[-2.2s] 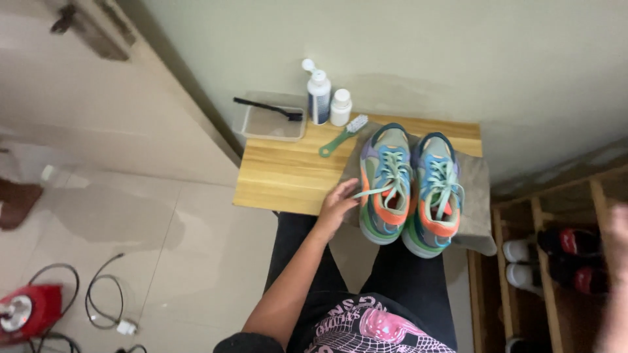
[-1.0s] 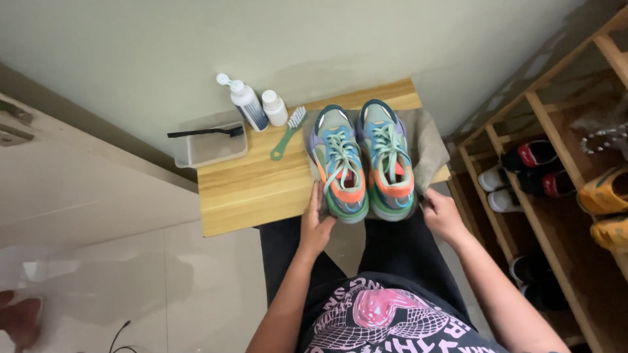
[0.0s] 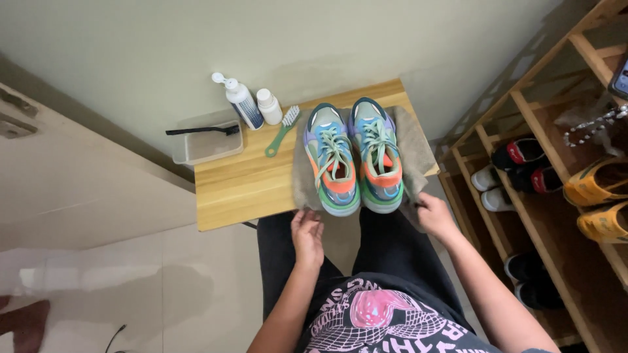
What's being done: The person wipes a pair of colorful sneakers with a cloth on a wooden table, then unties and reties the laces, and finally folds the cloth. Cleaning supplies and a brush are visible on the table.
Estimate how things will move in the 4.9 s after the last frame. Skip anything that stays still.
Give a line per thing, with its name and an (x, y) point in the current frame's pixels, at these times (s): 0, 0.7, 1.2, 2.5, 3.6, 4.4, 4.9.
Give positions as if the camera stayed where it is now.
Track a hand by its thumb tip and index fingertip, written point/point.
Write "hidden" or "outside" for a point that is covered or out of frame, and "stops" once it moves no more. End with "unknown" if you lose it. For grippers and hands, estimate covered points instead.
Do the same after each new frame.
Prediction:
grey-brown cloth: (408, 159) (408, 168) (407, 168) (408, 170) (411, 180) (381, 188) (440, 218)
colorful sneaker: (331, 158) (331, 158) (331, 158) (331, 158) (329, 156) (368, 125) (369, 148)
colorful sneaker: (377, 155) (377, 155) (377, 155) (377, 155) (376, 155) (349, 69) (310, 128)
left hand: (318, 221)/(303, 209) (348, 218)/(348, 212) (352, 220)/(345, 210) (354, 227)/(348, 222) (371, 204)/(378, 180) (342, 96)/(339, 92) (344, 109)/(333, 120)
right hand: (423, 207)/(416, 206) (399, 222)/(394, 202) (401, 223)/(395, 207) (422, 221)/(408, 208) (431, 222)/(433, 205) (431, 190)/(431, 177) unknown

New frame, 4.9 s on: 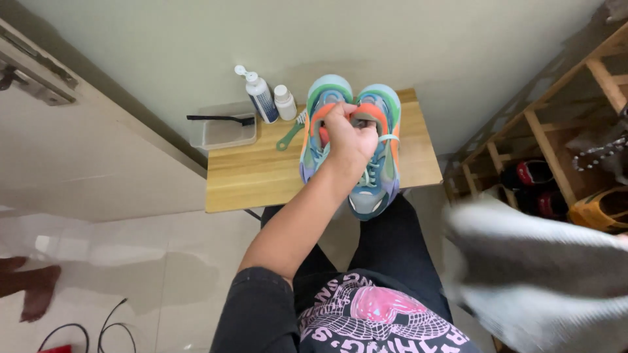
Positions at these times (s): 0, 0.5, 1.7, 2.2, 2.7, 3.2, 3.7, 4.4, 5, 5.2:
grey-brown cloth: (437, 224) (537, 286) (319, 229) (324, 228) (359, 229) (348, 167) (350, 166) (346, 168) (348, 138) (347, 141)
colorful sneaker: (376, 152) (378, 151) (369, 135) stops
colorful sneaker: (322, 127) (328, 139) (335, 132) stops
left hand: (354, 111)/(343, 119) (363, 96)/(358, 97) (262, 248)/(270, 244) (239, 249)/(240, 250) (269, 223)/(273, 222) (338, 163)/(305, 142) (342, 166)/(309, 145) (326, 154)/(310, 137) (341, 124)/(322, 105) (340, 128)/(333, 115)

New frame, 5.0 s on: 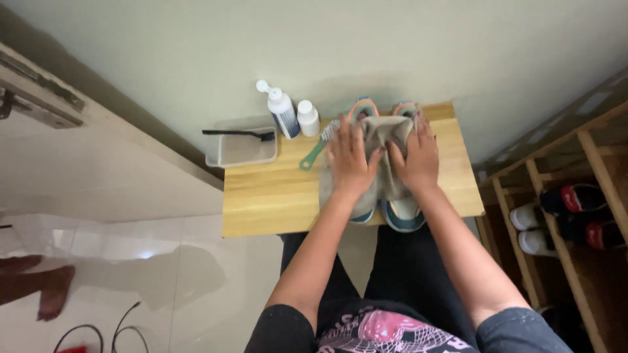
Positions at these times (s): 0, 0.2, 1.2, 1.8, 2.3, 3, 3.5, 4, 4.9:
grey-brown cloth: (383, 162) (380, 163) (379, 112) (382, 105) (389, 154) (376, 180) (405, 203) (383, 177) (383, 171)
left hand: (377, 147)/(356, 125) (373, 149)/(367, 135) (380, 97)/(368, 90) (364, 85)/(361, 77) (380, 138)/(372, 111) (348, 156)/(345, 149) (329, 182)/(317, 187) (358, 151)/(356, 137) (376, 157)/(349, 135)
right hand: (390, 142)/(411, 122) (386, 146)/(402, 132) (383, 101)/(398, 111) (394, 85)/(402, 87) (415, 141)/(442, 115) (407, 176)/(413, 173) (478, 192)/(485, 198) (400, 150)/(408, 134) (389, 144)/(420, 125)

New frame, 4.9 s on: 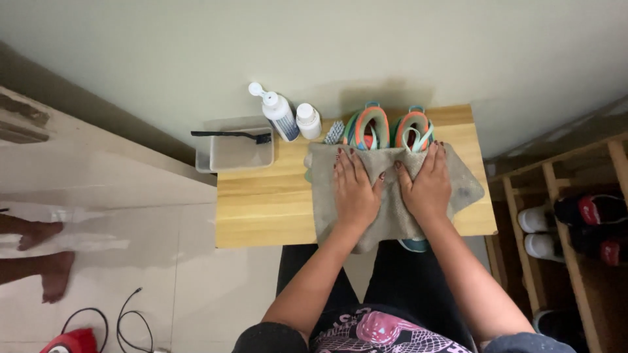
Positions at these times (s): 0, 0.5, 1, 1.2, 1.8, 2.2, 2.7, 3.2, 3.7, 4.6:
grey-brown cloth: (390, 194) (387, 196) (395, 193) (387, 207) (390, 218) (384, 215) (385, 215) (384, 222) (380, 238) (384, 221)
left hand: (382, 178)/(352, 152) (364, 198)/(339, 166) (351, 203)/(342, 180) (371, 225)/(344, 192) (352, 232)/(340, 209) (366, 229)/(324, 200) (348, 216)/(336, 198) (362, 233)/(352, 222) (356, 243)/(347, 220) (378, 244)/(376, 228)
right hand: (397, 163)/(434, 142) (413, 185)/(437, 157) (442, 189)/(452, 172) (418, 209)/(440, 186) (437, 225)/(450, 203) (407, 228)/(446, 196) (423, 215)/(435, 198) (394, 239)/(412, 212) (400, 246)/(412, 221) (389, 234)/(394, 222)

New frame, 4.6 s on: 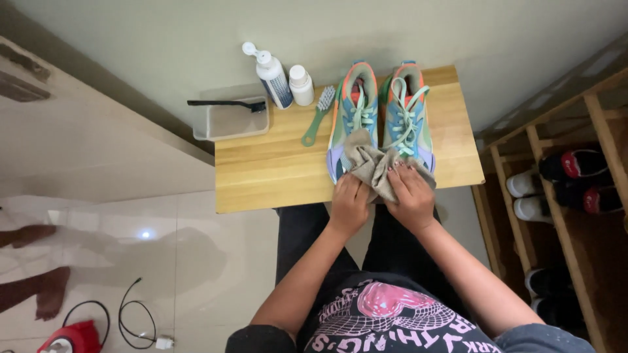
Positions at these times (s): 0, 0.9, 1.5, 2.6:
grey-brown cloth: (379, 171) (379, 191) (344, 223) (404, 184)
left hand: (374, 191)/(371, 178) (315, 199)/(316, 199) (334, 189)/(346, 169) (353, 189)/(350, 171)
right hand: (384, 184)/(387, 169) (430, 192)/(420, 175) (381, 239)/(379, 239) (448, 168)/(466, 140)

